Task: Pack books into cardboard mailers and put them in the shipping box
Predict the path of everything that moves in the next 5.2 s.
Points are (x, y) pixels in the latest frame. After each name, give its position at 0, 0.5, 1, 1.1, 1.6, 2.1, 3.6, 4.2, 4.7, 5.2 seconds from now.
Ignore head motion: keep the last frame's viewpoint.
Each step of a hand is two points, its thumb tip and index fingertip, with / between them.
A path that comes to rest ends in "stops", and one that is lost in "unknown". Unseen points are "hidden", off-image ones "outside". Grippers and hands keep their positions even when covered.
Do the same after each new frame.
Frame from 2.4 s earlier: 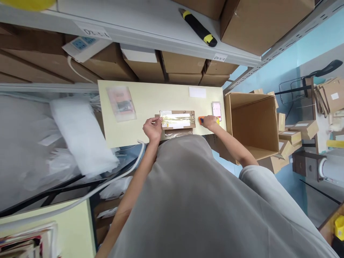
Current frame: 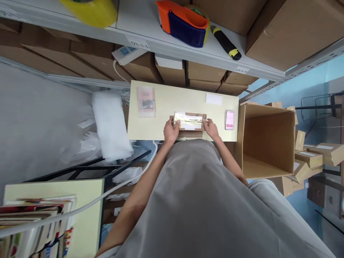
small brown cardboard mailer box: (189, 123) (188, 107) (187, 120) (186, 120) (183, 120) (181, 120) (172, 121) (167, 121) (157, 119) (170, 122)
pink book in clear plastic wrap: (146, 102) (146, 102) (146, 102) (146, 102) (146, 102) (146, 102) (145, 101) (153, 103) (130, 78) (167, 117)
left hand: (177, 121)/(175, 119) (169, 121)/(169, 116) unknown
right hand: (203, 120)/(206, 120) (205, 121)/(205, 120) (204, 118)/(202, 119) (203, 115)/(201, 117) (202, 120)/(200, 122) (188, 117)/(185, 112) (192, 122)/(193, 119) (183, 143)/(187, 140) (156, 119)/(161, 112) (176, 117)/(171, 114)

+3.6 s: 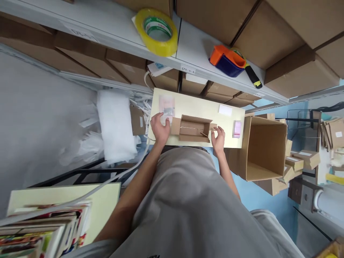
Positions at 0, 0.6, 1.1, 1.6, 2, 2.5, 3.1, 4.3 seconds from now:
pink book in clear plastic wrap: (167, 108) (169, 108) (164, 91) (196, 127) (195, 126) (193, 130) (196, 129) hidden
left hand: (167, 119)/(163, 113) (169, 114)/(166, 112) (156, 103)/(152, 99) (189, 127)/(194, 125) (187, 125)/(192, 123) (188, 130)/(191, 128) (185, 132)/(178, 122) (183, 129)/(186, 126)
right hand: (213, 131)/(212, 128) (210, 150)/(210, 147) (200, 132)/(200, 125) (207, 129)/(201, 125) (204, 127)/(198, 124) (201, 130)/(196, 129) (212, 128)/(209, 125) (206, 131)/(205, 128)

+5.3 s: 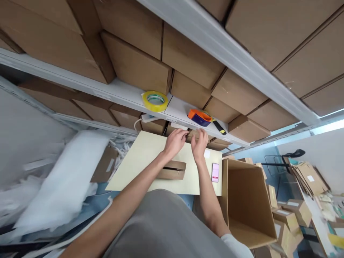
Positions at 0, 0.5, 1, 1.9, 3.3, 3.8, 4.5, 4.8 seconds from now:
orange and blue tape dispenser: (199, 118) (200, 116) (174, 155) (160, 177) (175, 182) (182, 170) (186, 171) (188, 171)
left hand: (184, 136)/(190, 134) (181, 139)/(189, 136) (164, 171)/(162, 168) (141, 166)/(148, 165) (144, 165)/(141, 168) (143, 167)/(142, 169) (145, 166)/(143, 168) (147, 166)/(145, 168)
right hand: (194, 135)/(195, 130) (201, 123)/(203, 117) (167, 164)/(170, 159) (151, 187)/(159, 183) (169, 185)/(177, 187) (175, 174)/(185, 173) (183, 174)/(190, 173) (186, 174)/(192, 173)

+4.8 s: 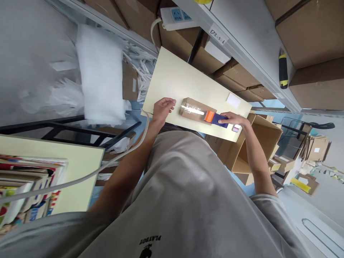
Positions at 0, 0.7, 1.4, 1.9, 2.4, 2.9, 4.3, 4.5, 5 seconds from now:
small brown cardboard mailer box: (197, 111) (197, 111) (197, 111) (197, 111) (201, 116) (199, 116) (208, 120) (208, 120) (201, 116)
orange and blue tape dispenser: (217, 119) (219, 120) (219, 122) (229, 128) (228, 129) (217, 124) (263, 44) (261, 39) (260, 44)
left hand: (176, 102)/(174, 102) (182, 104)/(180, 105) (185, 107)/(182, 107) (186, 109)/(183, 109) (186, 109)/(184, 109) (185, 110)/(183, 109) (247, 79)/(256, 70) (213, 89)/(216, 82) (189, 109)/(184, 105)
right hand: (217, 123)/(221, 123) (220, 125)/(225, 123) (219, 126)/(222, 125) (230, 133)/(232, 132) (225, 133)/(229, 132) (216, 127)/(217, 127) (260, 50)/(263, 50) (260, 46)/(267, 41) (208, 117)/(215, 115)

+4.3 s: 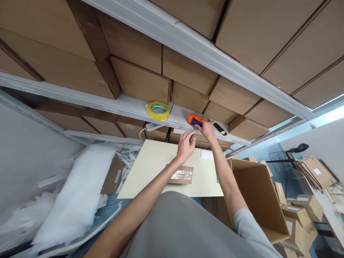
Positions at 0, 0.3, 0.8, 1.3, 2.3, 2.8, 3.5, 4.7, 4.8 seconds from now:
small brown cardboard mailer box: (181, 175) (181, 175) (180, 176) (180, 176) (179, 177) (176, 170) stops
orange and blue tape dispenser: (197, 122) (196, 120) (197, 122) (197, 122) (197, 122) (197, 122) (196, 118) (200, 199) (199, 202)
left hand: (193, 138)/(197, 132) (179, 151)/(181, 146) (170, 176)/(166, 174) unknown
right hand: (197, 124)/(200, 123) (197, 122)/(201, 119) (188, 175)/(196, 171) (192, 176)/(194, 173) (190, 192)/(192, 186) (196, 175)/(201, 169) (191, 123)/(194, 118) (198, 211)/(196, 206) (200, 213)/(197, 206)

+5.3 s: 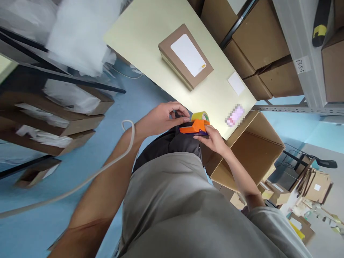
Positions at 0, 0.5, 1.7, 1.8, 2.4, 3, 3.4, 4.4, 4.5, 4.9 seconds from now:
small brown cardboard mailer box: (186, 57) (186, 57) (186, 57) (186, 57) (182, 51) (191, 57) (192, 58) (192, 65) (192, 66) (192, 69)
orange and blue tape dispenser: (196, 126) (205, 132) (202, 103) (202, 103) (208, 109) (185, 105) (196, 115) (197, 97) (189, 96) (185, 101)
left hand: (191, 119)/(188, 118) (182, 119)/(182, 121) (184, 80)/(182, 80) (183, 79)/(182, 80) (200, 76)/(190, 71) (185, 72)/(183, 72) (186, 72)/(183, 73) unknown
right hand: (192, 137)/(195, 131) (202, 141)/(208, 142) (197, 108)/(200, 111) (196, 108)/(200, 110) (196, 112)/(197, 110) (180, 110)/(182, 109) (191, 120)/(195, 118) (196, 103)/(195, 102) (190, 103)/(187, 101) (183, 107)/(183, 105)

